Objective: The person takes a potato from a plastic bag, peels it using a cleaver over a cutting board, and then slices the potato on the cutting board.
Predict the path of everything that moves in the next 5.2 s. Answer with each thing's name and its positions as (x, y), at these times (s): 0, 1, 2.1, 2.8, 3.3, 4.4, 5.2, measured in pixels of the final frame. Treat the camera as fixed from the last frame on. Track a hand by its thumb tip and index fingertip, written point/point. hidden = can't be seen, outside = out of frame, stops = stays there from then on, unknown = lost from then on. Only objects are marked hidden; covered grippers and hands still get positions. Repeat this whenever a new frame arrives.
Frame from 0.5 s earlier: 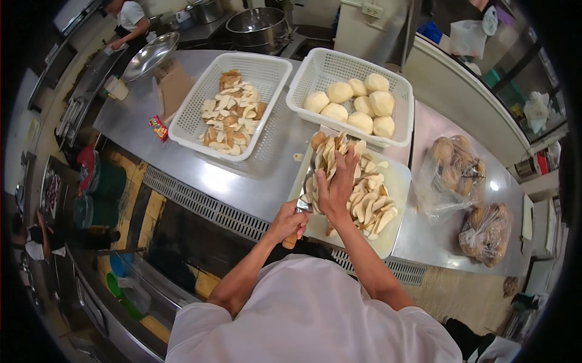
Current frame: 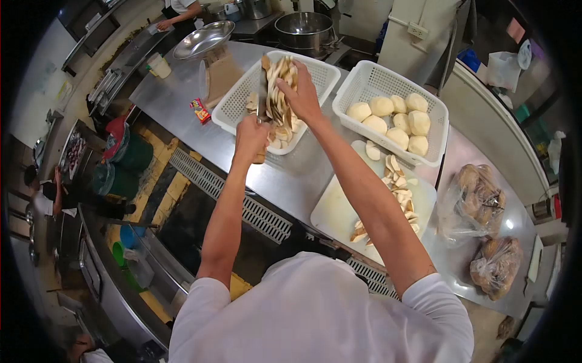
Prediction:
cleaver with wooden handle: (263, 98) (358, 189) (370, 177) (369, 197) (334, 203) (366, 222) (286, 151)
large pile of potato peels: (399, 195) (399, 195) (405, 209) (402, 217) (400, 208) (391, 200) (290, 119)
left hand: (267, 124)/(265, 127) (333, 211)/(332, 210) (344, 197)/(344, 193) (343, 223)/(342, 218) (315, 235)/(315, 235) (362, 233)/(364, 232) (294, 163)/(295, 164)
right hand: (278, 83)/(293, 61) (402, 218)/(414, 211) (412, 202)/(426, 196) (412, 195)/(413, 188) (405, 220)/(413, 204) (384, 205)/(404, 193) (293, 117)/(311, 92)

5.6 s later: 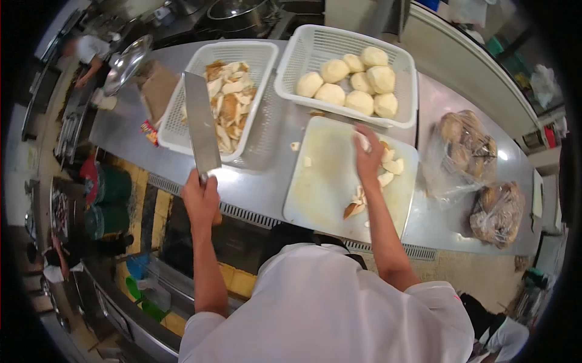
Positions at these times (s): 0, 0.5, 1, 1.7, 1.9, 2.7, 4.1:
cleaver with wooden handle: (202, 127) (341, 168) (337, 173) (297, 177) (317, 184) (221, 166) (267, 209)
small pile of potato peels: (382, 172) (365, 187) (361, 183) (355, 194) (352, 190) (211, 99) (194, 106)
left hand: (214, 178)/(213, 178) (309, 201)/(309, 188) (315, 214)/(314, 201) (291, 216)/(292, 218) (313, 225)/(314, 224) (241, 221)/(242, 218) (262, 248)/(252, 250)
right hand: (355, 137)/(357, 128) (365, 200)/(375, 180) (356, 190)/(374, 174) (370, 199)/(376, 180) (347, 203)/(363, 181) (205, 110)/(212, 75) (252, 102)/(268, 65)

